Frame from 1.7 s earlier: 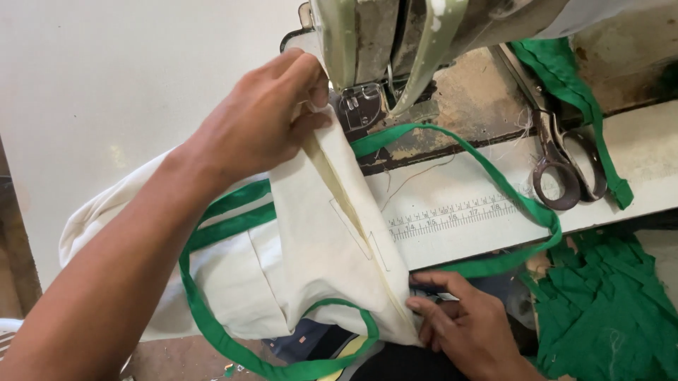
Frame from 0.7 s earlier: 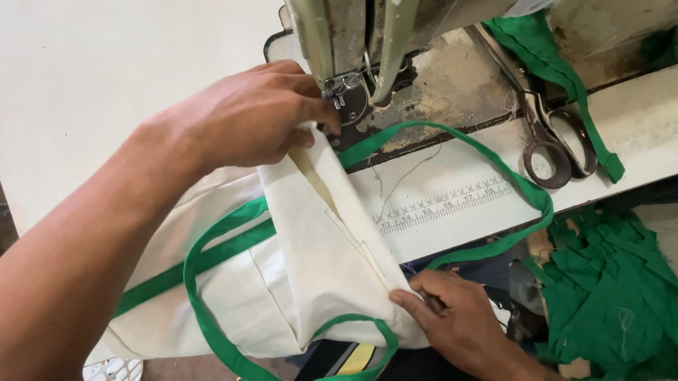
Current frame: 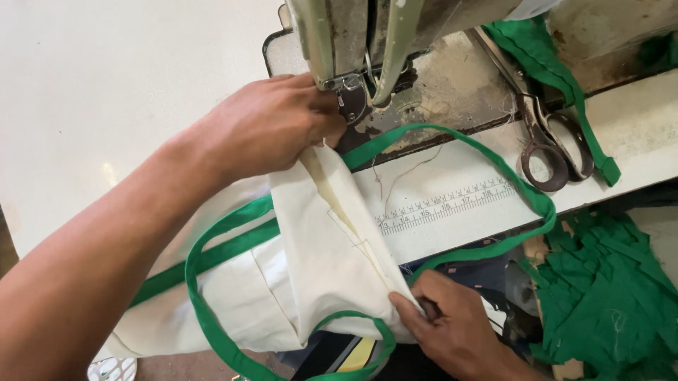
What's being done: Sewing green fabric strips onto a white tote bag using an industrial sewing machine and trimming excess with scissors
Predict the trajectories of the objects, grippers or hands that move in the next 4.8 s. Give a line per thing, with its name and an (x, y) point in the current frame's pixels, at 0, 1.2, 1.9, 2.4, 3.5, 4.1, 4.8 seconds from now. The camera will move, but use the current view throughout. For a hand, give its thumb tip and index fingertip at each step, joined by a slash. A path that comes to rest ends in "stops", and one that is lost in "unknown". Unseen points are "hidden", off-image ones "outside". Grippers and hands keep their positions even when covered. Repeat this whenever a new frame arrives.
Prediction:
white tote bag with green handles: (273, 252) (222, 251) (232, 263) (227, 251) (214, 239) (239, 214) (254, 219)
left hand: (312, 136)/(329, 140) (325, 225)/(306, 157) (280, 263)/(239, 206) (339, 228)/(320, 141) (343, 206)/(270, 111) (364, 157)/(277, 21) (331, 183)/(320, 111)
right hand: (397, 299)/(424, 309) (341, 249)/(314, 193) (340, 244)/(319, 185) (337, 237)/(320, 176) (358, 268)/(327, 190) (382, 207)/(357, 143) (382, 209)/(361, 138)

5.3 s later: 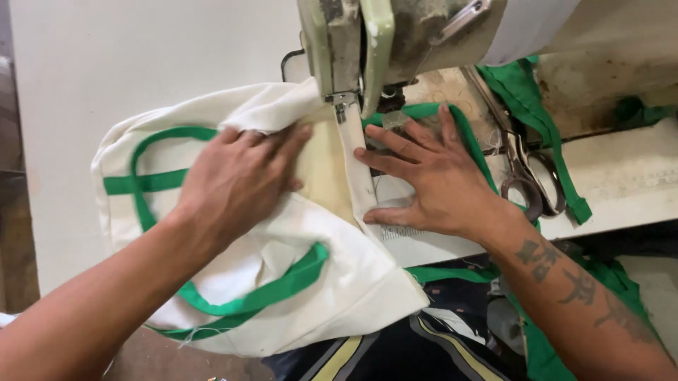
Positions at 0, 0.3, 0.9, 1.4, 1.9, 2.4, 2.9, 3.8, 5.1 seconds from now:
white tote bag with green handles: (249, 217) (245, 210) (225, 222) (225, 222) (225, 222) (225, 222) (239, 201) (227, 190) (227, 192)
green zipper strip: (524, 104) (524, 104) (592, 124) (440, 308) (405, 377) (333, 205) (333, 196) (341, 192) (343, 194)
left hand: (305, 177)/(312, 118) (311, 206)/(324, 149) (485, 342)/(522, 266) (443, 326)/(501, 302) (394, 347)/(396, 295) (305, 121)/(296, 141) (330, 160)/(320, 132) (334, 153)/(332, 115) (340, 163)/(334, 111)
right hand: (371, 217)/(357, 150) (389, 208)/(392, 142) (642, 182)/(652, 139) outside/(661, 100) (421, 336)/(390, 293) (366, 189)/(336, 185) (359, 181)/(335, 154) (357, 146)/(348, 113) (356, 155)/(349, 116)

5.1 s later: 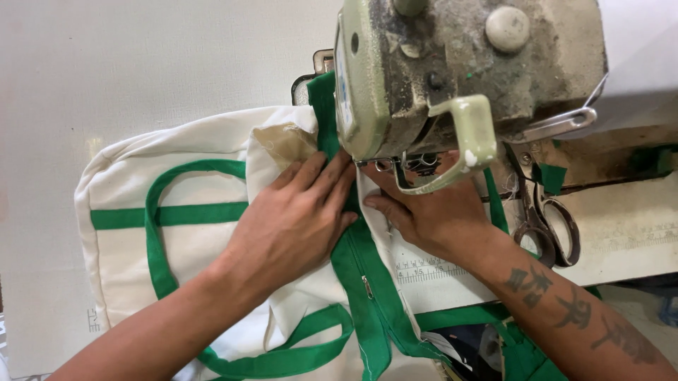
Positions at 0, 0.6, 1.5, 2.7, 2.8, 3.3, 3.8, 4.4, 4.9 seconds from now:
white tote bag with green handles: (233, 249) (235, 251) (236, 250) (234, 258) (234, 256) (239, 256) (237, 255) (236, 258) (236, 262)
green zipper strip: (357, 249) (356, 245) (352, 231) (348, 222) (346, 221) (349, 224) (345, 216) (347, 220) (352, 225)
left hand: (355, 217)/(353, 162) (356, 216)/(349, 173) (357, 213)/(354, 171) (346, 219)/(357, 181) (346, 219)/(357, 181) (350, 228)/(358, 184) (348, 226)/(361, 179) (347, 222)/(354, 180) outside/(317, 264)
right hand: (371, 204)/(365, 164) (367, 203)/(359, 167) (366, 205)/(360, 163) (577, 157)/(566, 152) (638, 155)/outside (640, 186)/(636, 163) (437, 133)/(415, 132) (414, 138)/(428, 146) (454, 325)/(449, 304)

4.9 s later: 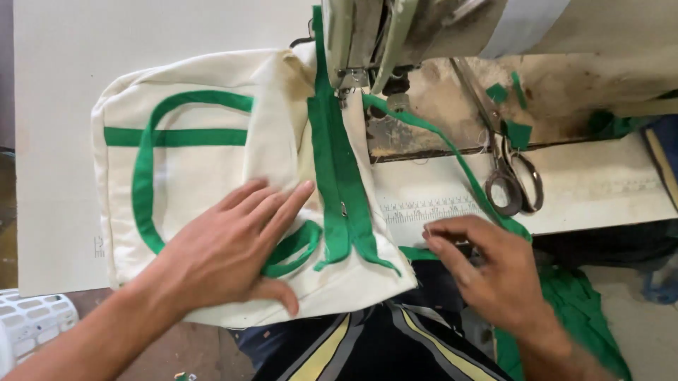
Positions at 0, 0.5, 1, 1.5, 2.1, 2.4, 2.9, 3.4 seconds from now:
white tote bag with green handles: (238, 185) (246, 209) (249, 204) (245, 207) (244, 204) (233, 198) (239, 201) (247, 207)
green zipper strip: (337, 169) (337, 169) (344, 188) (346, 194) (339, 201) (338, 189) (341, 195) (346, 202)
left hand: (303, 319)/(309, 183) outside/(399, 365) (328, 290)/(348, 227) (340, 246)/(354, 194) (355, 189)/(370, 153) (355, 208)/(350, 149) (343, 175)/(336, 182) (356, 176)/(349, 193)
right hand: (430, 244)/(426, 229) (395, 270)/(376, 281) (387, 277)/(388, 296) (390, 283)/(399, 286) (377, 286)/(375, 279) (375, 286)/(383, 296) (379, 293)/(390, 286) (380, 293)/(393, 290)

